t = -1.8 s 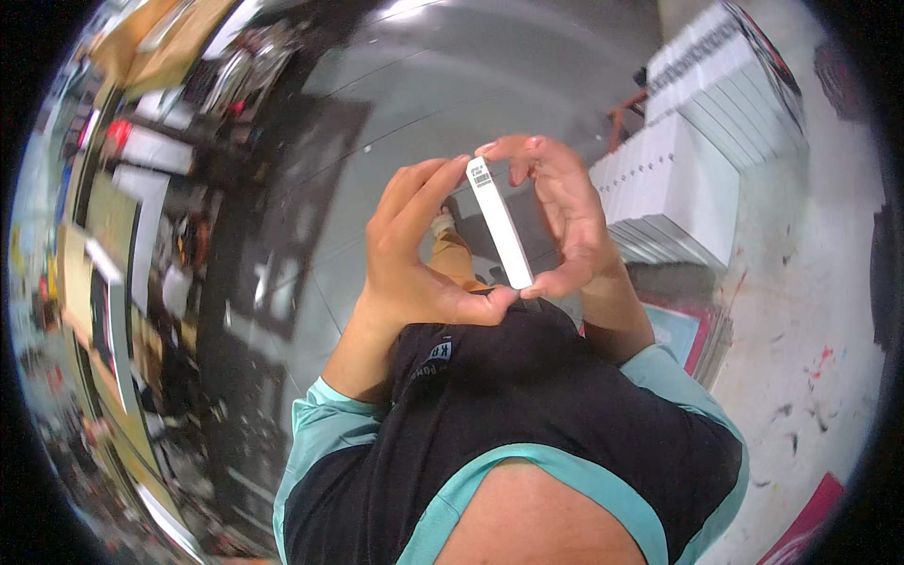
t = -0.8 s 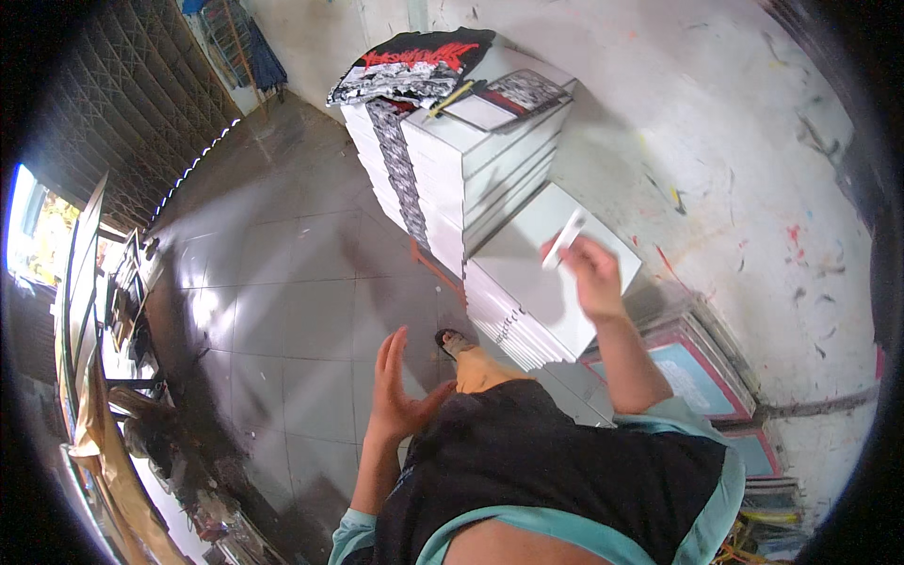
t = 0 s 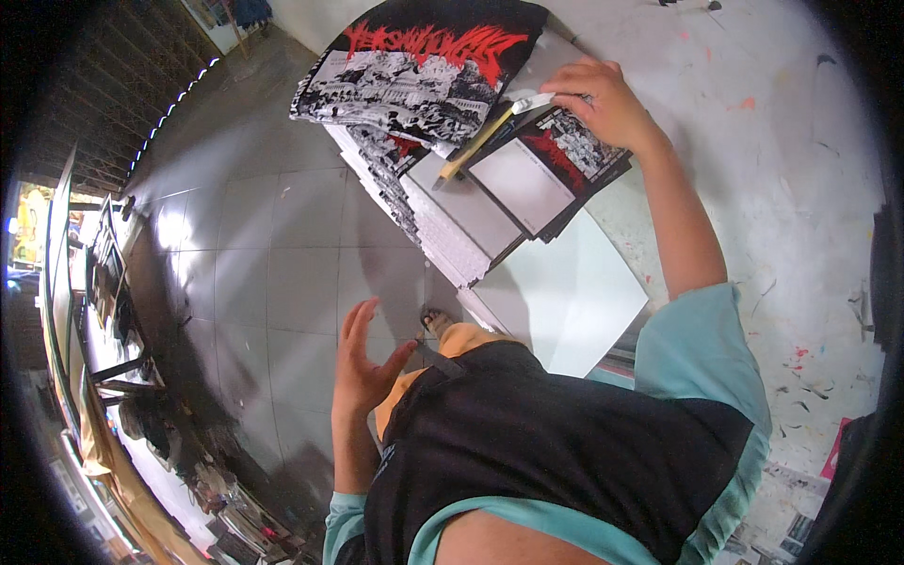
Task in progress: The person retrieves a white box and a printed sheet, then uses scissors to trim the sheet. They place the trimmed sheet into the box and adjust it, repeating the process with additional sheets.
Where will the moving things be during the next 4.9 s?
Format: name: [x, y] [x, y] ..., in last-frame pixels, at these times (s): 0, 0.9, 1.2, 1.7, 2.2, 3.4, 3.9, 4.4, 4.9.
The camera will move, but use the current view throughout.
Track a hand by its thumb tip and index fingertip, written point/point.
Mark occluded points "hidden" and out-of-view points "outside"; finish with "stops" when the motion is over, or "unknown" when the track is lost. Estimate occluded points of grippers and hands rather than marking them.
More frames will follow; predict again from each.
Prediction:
left hand: [412, 344]/[376, 300] [409, 329]/[385, 289] [380, 341]/[373, 329] [381, 515]/[389, 508] [519, 554]/[515, 547] unknown
right hand: [560, 101]/[548, 90] [545, 90]/[528, 74] [476, 225]/[458, 211] [339, 417]/[326, 411] outside unknown

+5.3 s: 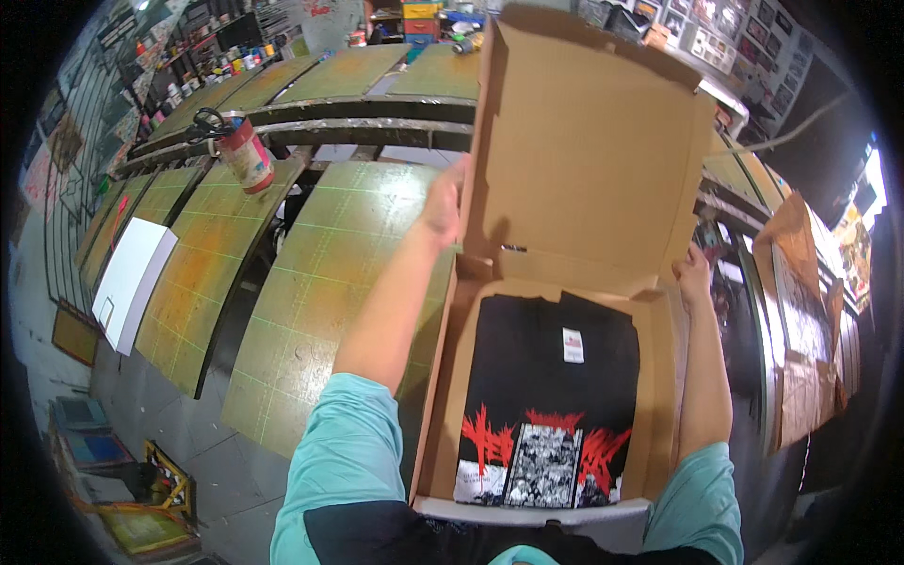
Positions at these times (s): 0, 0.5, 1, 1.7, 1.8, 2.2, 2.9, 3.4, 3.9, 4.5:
white cardboard box with black T-shirt inside: [548, 381] [544, 398] [552, 414] [540, 414] [538, 415] [544, 411] [545, 417] [548, 427] [548, 420] [550, 417]
left hand: [458, 152]/[493, 163] [395, 190]/[454, 193] [413, 304]/[434, 288] [460, 555]/[381, 482] [457, 544]/[381, 478] [439, 513]/[372, 468] [441, 512]/[383, 468] [407, 493]/[400, 459] [405, 486]/[391, 453] [403, 485]/[388, 450]
right hand: [672, 254]/[670, 236] [654, 309]/[686, 262] [677, 375]/[682, 335] [647, 532]/[682, 460] [641, 529]/[682, 460] [649, 501]/[686, 447] [635, 502]/[668, 455] [671, 480]/[686, 453] [655, 480]/[681, 453] [647, 481]/[673, 454]

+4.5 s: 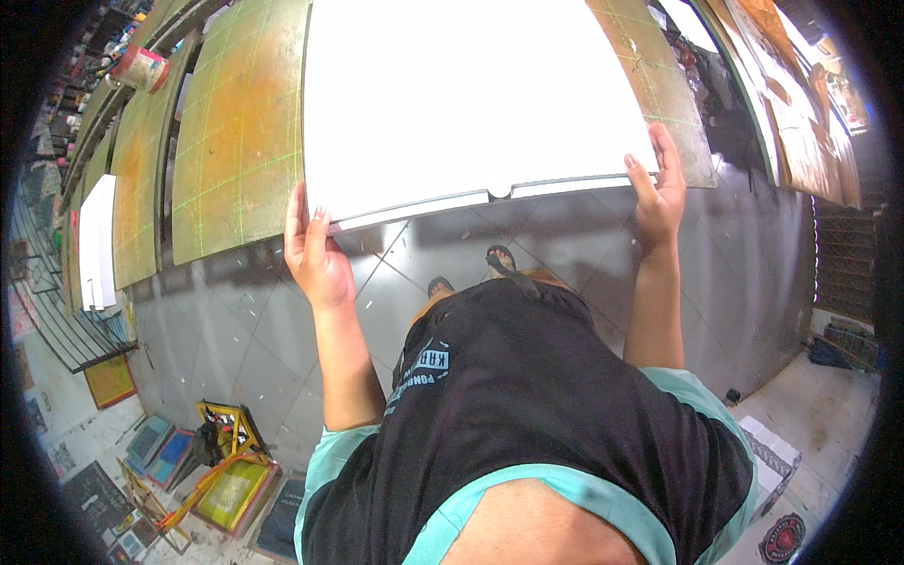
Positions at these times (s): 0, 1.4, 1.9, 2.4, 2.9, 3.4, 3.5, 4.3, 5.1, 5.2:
white cardboard box with black T-shirt inside: [466, 88] [446, 70] stops
left hand: [319, 211]/[299, 183] [290, 328]/[282, 313] [245, 393]/[244, 385] [206, 217]/[202, 206] [219, 148]/[221, 141] [200, 140]/[198, 132] [209, 145]/[206, 136] [203, 227]/[204, 224] [442, 206]/[440, 204] [482, 216]/[479, 213]
right hand: [629, 157]/[652, 126] [528, 212]/[522, 175] [238, 290]/[226, 282] [314, 184]/[312, 179] [512, 170]/[507, 142] [404, 152]/[405, 130] [393, 153]/[394, 131] [337, 291]/[344, 285] [376, 372]/[376, 376] [352, 383]/[357, 383]

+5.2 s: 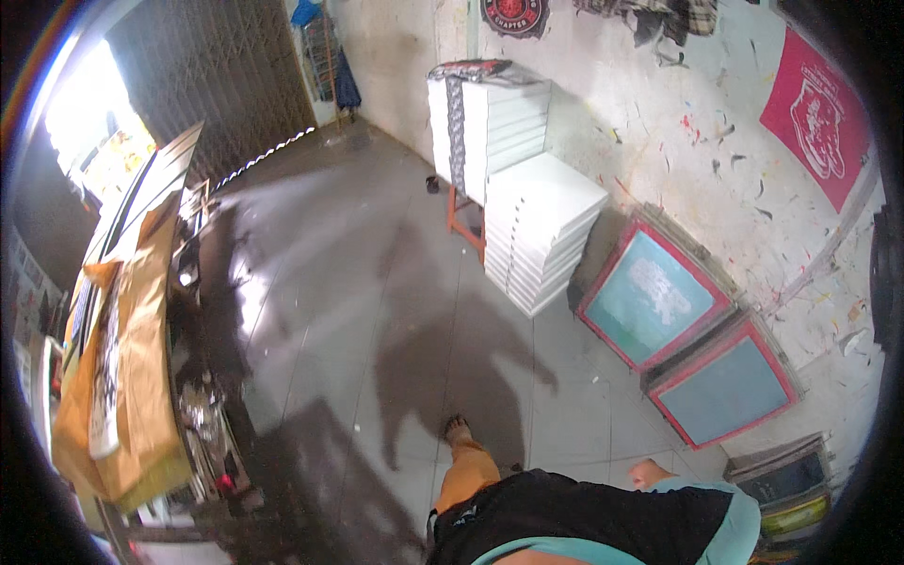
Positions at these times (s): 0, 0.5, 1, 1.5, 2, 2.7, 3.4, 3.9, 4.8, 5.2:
printed sticker sheet with yellow backing: hidden [516, 79] [516, 79] [516, 82] [515, 72] [527, 134] [495, 245] [470, 270] [397, 510] [430, 518]
left hand: [421, 527]/[422, 529] [411, 245]/[410, 249] [415, 194]/[415, 200] [460, 148]/[463, 151] [471, 146]/[475, 154] [513, 152]/[527, 133] [509, 245]/[513, 256] [509, 282]/[513, 289] outside outside
right hand: [638, 481]/[635, 477] [574, 400]/[574, 403] [530, 155]/[531, 159] [508, 100]/[508, 94] [521, 82]/[518, 77] [534, 155]/[551, 168] [477, 265]/[483, 274] [455, 282]/[462, 291] [381, 486]/[378, 497] [423, 488]/[408, 498]

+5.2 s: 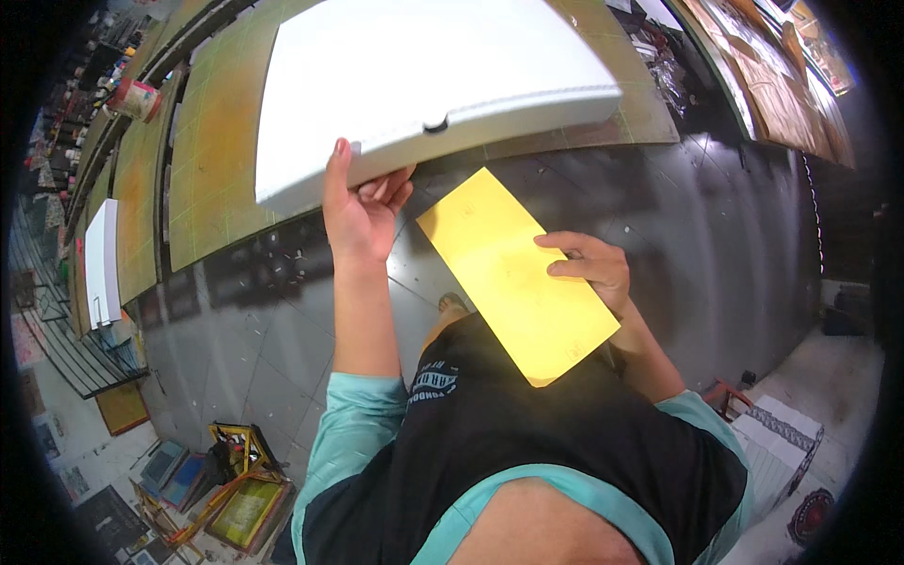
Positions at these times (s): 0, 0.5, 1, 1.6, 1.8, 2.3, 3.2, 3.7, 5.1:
white cardboard box with black T-shirt inside: [424, 78] [395, 81] [399, 80] [407, 75] [410, 74] [406, 71] [411, 65] [412, 63] [417, 71]
printed sticker sheet with yellow backing: [517, 277] [462, 229] [467, 229] [476, 223] [476, 222] [448, 140] [431, 129] stops
left hand: [341, 141]/[369, 142] [341, 137]/[359, 142] [364, 164]/[373, 161] [359, 167]/[362, 168] [361, 168]/[365, 168] [329, 207]/[405, 218] [447, 182]/[433, 135] [427, 178]/[423, 132] [455, 190]/[417, 124]
right hand: [547, 290]/[548, 271] [486, 240]/[488, 223] [483, 229]/[487, 210] [490, 220]/[494, 202] [490, 220]/[494, 201] [470, 148]/[491, 109] [461, 162]/[456, 119] [460, 175]/[450, 126] [512, 143]/[498, 67]

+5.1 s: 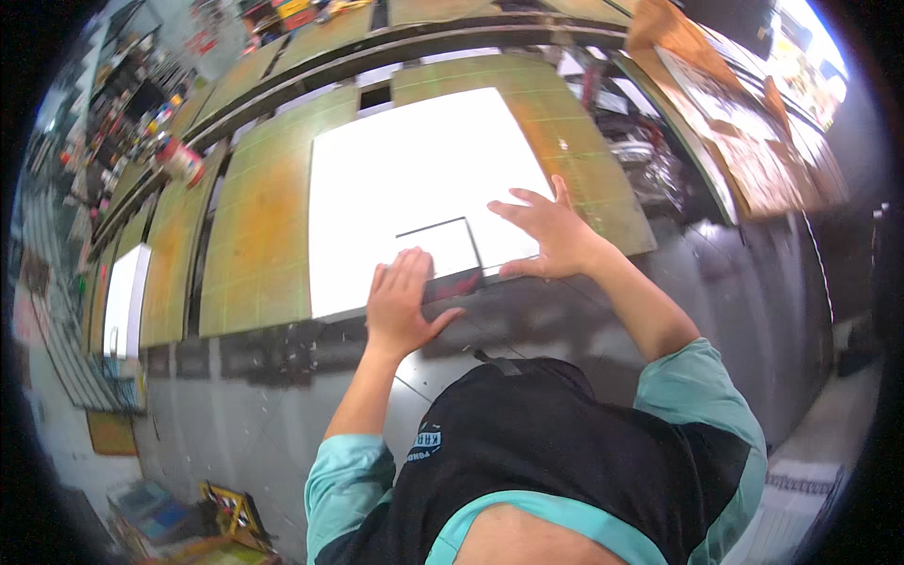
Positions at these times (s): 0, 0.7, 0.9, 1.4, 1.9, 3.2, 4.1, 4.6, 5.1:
printed sticker sheet with yellow backing: [441, 261] [444, 248] [443, 251] [440, 251] [439, 250] [431, 260] [425, 356] stops
left hand: [457, 312]/[427, 255] [430, 276]/[413, 262] [433, 278]/[415, 264] [446, 284]/[420, 269] [451, 288]/[421, 267] [407, 279]/[410, 280] [296, 481]/[316, 468] [216, 481]/[234, 471] [171, 455]/[189, 453]
right hand: [504, 273]/[494, 204] [562, 156]/[566, 156] [555, 151]/[563, 157] [584, 149]/[577, 142] [570, 169]/[566, 167] [472, 301]/[441, 267] [288, 450]/[283, 439] [155, 293]/[154, 279] [181, 119]/[187, 119]

